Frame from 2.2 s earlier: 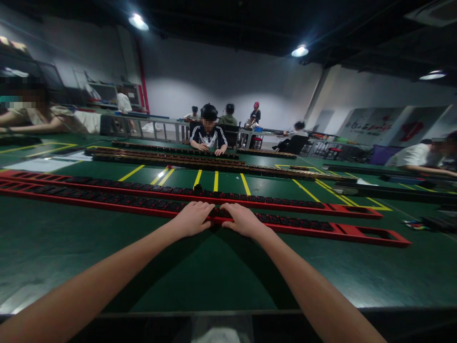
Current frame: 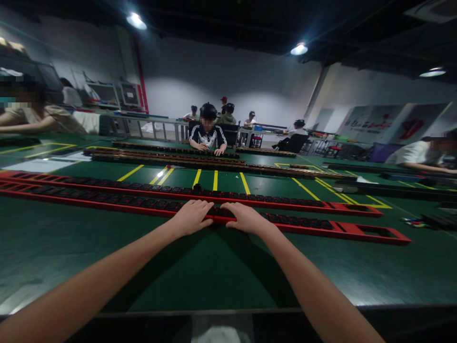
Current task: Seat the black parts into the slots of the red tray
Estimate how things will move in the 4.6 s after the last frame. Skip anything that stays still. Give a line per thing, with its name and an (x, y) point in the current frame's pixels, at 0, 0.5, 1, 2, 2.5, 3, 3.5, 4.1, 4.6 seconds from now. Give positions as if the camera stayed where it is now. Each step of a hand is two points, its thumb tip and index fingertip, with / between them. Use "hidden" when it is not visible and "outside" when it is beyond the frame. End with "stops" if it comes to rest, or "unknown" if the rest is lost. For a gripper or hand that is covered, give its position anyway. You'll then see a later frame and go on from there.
long red tray with black parts: (211, 212) (211, 212) (198, 210) (197, 212) (197, 211) (197, 211) (197, 212) (191, 209) (191, 210)
left hand: (213, 219)/(214, 206) (212, 219)/(209, 209) (195, 216)/(195, 204) (209, 217)/(212, 204) (210, 211)/(210, 206) stops
right hand: (227, 226)/(220, 207) (253, 228)/(249, 213) (233, 222)/(230, 204) (216, 222)/(210, 210) (218, 221)/(212, 210) (224, 219)/(220, 203) (233, 226)/(226, 201) (229, 220)/(223, 199) (228, 221)/(223, 200)

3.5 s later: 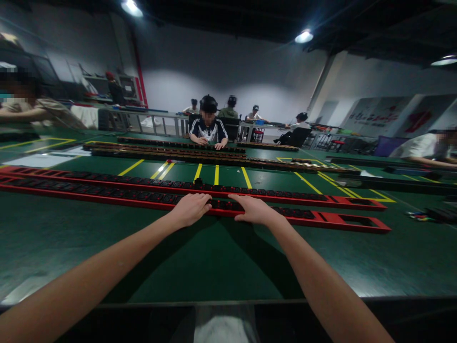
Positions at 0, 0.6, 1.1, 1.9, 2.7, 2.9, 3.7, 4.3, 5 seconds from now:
left hand: (211, 204)/(210, 201) (207, 203)/(207, 200) (209, 206)/(209, 199) (210, 211)/(216, 199) (211, 212)/(202, 201) (210, 212)/(203, 201) (214, 217)/(218, 214) (214, 215)/(218, 213) (212, 209)/(219, 205)
right hand: (235, 220)/(228, 195) (230, 214)/(225, 193) (229, 215)/(225, 195) (227, 214)/(217, 203) (225, 212)/(222, 199) (223, 211)/(221, 198) (226, 211)/(219, 203) (225, 211)/(220, 205) (231, 203)/(223, 198)

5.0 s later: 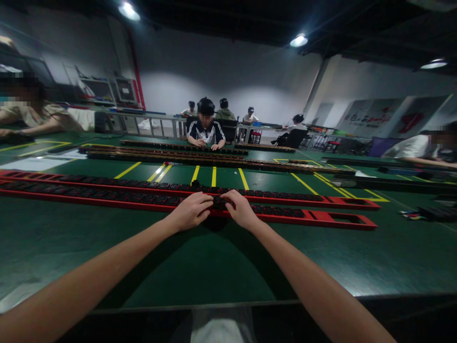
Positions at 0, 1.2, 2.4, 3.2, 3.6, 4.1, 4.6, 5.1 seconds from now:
right hand: (228, 204)/(220, 199) (221, 211)/(218, 205) (219, 208)/(213, 202) (228, 211)/(226, 200) (229, 215)/(228, 202) stops

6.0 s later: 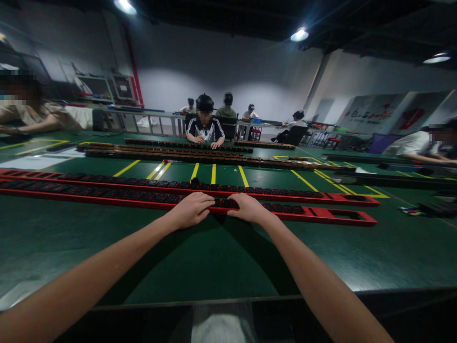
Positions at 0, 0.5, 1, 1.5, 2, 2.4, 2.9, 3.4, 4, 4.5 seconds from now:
left hand: (209, 210)/(216, 204) (208, 210)/(216, 204) (208, 210)/(216, 204) (208, 211)/(217, 204) (209, 211)/(217, 203) (210, 208)/(209, 197) stops
right hand: (227, 213)/(227, 201) (227, 213)/(227, 200) (227, 213)/(227, 200) (227, 213)/(226, 200) (227, 213)/(227, 200) (227, 213)/(225, 198) (224, 214)/(215, 198) (223, 214)/(216, 199) (224, 213)/(218, 201) (226, 213)/(223, 197)

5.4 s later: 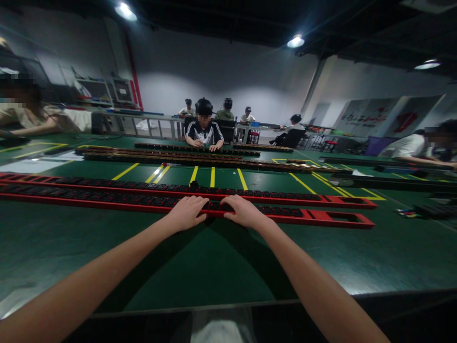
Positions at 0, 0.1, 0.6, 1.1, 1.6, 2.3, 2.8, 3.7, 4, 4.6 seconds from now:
right hand: (225, 215)/(220, 205) (225, 214)/(220, 198) (225, 213)/(220, 206) (225, 214)/(220, 207) (225, 214)/(220, 208) (227, 215)/(222, 205) (245, 221)/(235, 202) (239, 215)/(232, 198) stops

